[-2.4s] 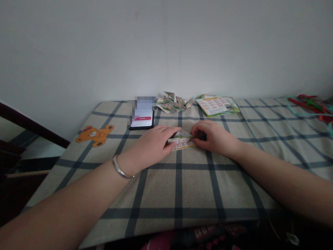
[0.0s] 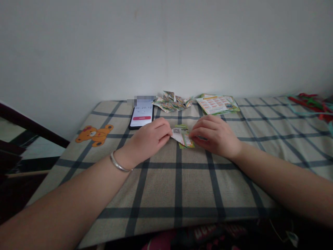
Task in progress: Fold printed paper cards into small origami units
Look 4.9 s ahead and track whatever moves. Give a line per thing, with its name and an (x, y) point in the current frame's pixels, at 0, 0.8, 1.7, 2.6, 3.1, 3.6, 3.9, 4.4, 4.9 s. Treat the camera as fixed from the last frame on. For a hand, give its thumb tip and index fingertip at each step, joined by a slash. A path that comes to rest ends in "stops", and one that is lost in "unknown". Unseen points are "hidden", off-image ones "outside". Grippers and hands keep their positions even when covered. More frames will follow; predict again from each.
folded printed paper card: (182, 136) (180, 144) (181, 143) (182, 139) stops
left hand: (169, 134)/(171, 137) (170, 139)/(176, 144) (180, 156)/(177, 148) (180, 144)/(174, 145) (178, 141)/(176, 142) (175, 141)/(179, 141) (175, 142)/(182, 143) (174, 145)/(181, 144) (174, 147)/(181, 145)
right hand: (193, 138)/(189, 138) (190, 148)/(186, 147) (190, 144)/(190, 144) (186, 141)/(189, 142) (185, 140)/(188, 140) (186, 140)/(188, 140) (186, 139)/(189, 138) (189, 144)/(184, 145) (189, 145)/(184, 144)

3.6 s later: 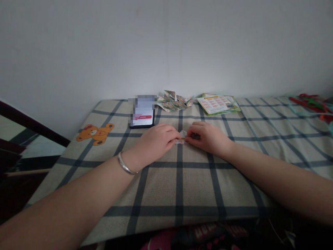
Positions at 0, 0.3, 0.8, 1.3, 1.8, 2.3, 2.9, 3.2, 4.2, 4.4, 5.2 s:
left hand: (176, 140)/(180, 140) (176, 141)/(183, 142) (175, 144)/(182, 143) (176, 146)/(182, 144) (173, 145)/(181, 143) (171, 143)/(179, 144) (166, 141)/(173, 146) (164, 142)/(170, 147) (165, 142)/(169, 146) (168, 140)/(172, 139) (176, 138)/(184, 130)
right hand: (187, 139)/(190, 139) (188, 138)/(190, 138) (191, 143)/(185, 145) (191, 144)/(185, 144) (195, 143)/(188, 145) (202, 143)/(193, 145) (208, 142)/(199, 144) (212, 141)/(202, 144) (197, 142)/(196, 136) (197, 142)/(196, 137) (194, 139)/(194, 140)

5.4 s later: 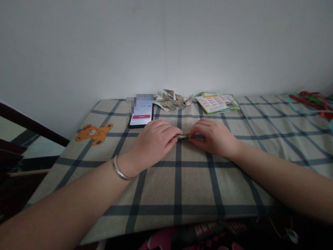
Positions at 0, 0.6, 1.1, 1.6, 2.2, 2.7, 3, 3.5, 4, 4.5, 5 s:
left hand: (176, 138)/(180, 135) (180, 144)/(178, 142) (180, 140)/(175, 143) (180, 138)/(179, 139) (180, 138)/(178, 143) (183, 141)/(181, 144) (182, 141)/(180, 145) (182, 140)/(179, 143) (180, 142)/(179, 142) (180, 142)/(178, 140) (174, 136)/(172, 137)

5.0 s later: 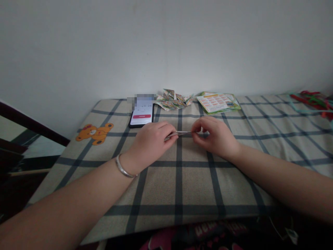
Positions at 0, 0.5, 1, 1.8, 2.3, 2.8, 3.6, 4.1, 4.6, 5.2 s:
folded printed paper card: (184, 133) (182, 131) (186, 138) (190, 146) (183, 132) (183, 133) (185, 135) (184, 133) (184, 133) (185, 135)
left hand: (175, 136)/(172, 137) (174, 135)/(171, 138) (182, 141)/(188, 135) (180, 141)/(182, 141) (171, 131)/(171, 132) (181, 138)/(177, 133) (178, 139)/(180, 135) (178, 137)/(178, 137) (179, 139)/(179, 139) (180, 142)/(179, 141)
right hand: (195, 134)/(194, 134) (193, 130)/(191, 130) (193, 130)/(189, 131) (188, 138)/(181, 134) (192, 137)/(189, 131) (191, 134)/(192, 133) (190, 137)/(190, 134) (190, 135)/(191, 134) (189, 137)/(189, 134) (189, 138)/(188, 138)

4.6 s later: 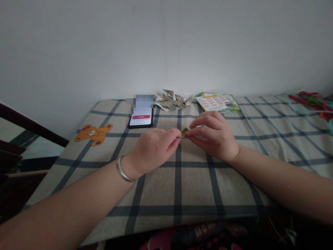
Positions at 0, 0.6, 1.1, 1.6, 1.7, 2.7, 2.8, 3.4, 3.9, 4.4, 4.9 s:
folded printed paper card: (183, 134) (184, 136) (184, 136) (184, 136) (184, 135) (183, 137) (183, 137) (179, 127) (181, 137) (183, 139) (183, 142)
left hand: (178, 140)/(178, 140) (179, 142)/(178, 142) (178, 141)/(176, 143) (178, 139)/(174, 143) (178, 140)/(173, 144) (180, 141)/(180, 136) (180, 142)/(179, 135) (174, 131)/(173, 123) (177, 138)/(178, 138) (179, 141)/(176, 144) (179, 141)/(177, 144)
right hand: (188, 138)/(188, 135) (187, 139)/(187, 139) (187, 139)/(187, 139) (187, 140)/(187, 141) (188, 139)/(188, 141) (186, 139)/(186, 138) (186, 139)/(186, 139) (192, 131)/(190, 132) (188, 139)/(186, 139) (192, 141)/(187, 141) (187, 141)/(186, 142)

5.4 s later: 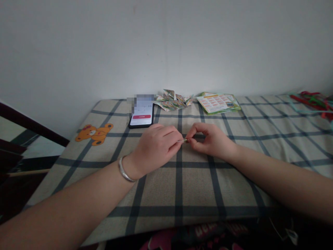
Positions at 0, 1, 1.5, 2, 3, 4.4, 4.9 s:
folded printed paper card: (184, 140) (183, 140) (183, 138) (182, 136) (184, 140) (185, 132) (184, 138)
left hand: (181, 140)/(179, 144) (183, 140)/(182, 144) (182, 138)/(181, 142) (180, 137)/(179, 138) (174, 135)/(184, 137) (173, 134)/(174, 135) (181, 139)/(179, 140)
right hand: (190, 141)/(190, 142) (190, 142)/(189, 144) (193, 141)/(192, 142) (190, 138)/(188, 136) (192, 126)/(190, 126) (190, 135)/(191, 132) (188, 139)/(187, 139)

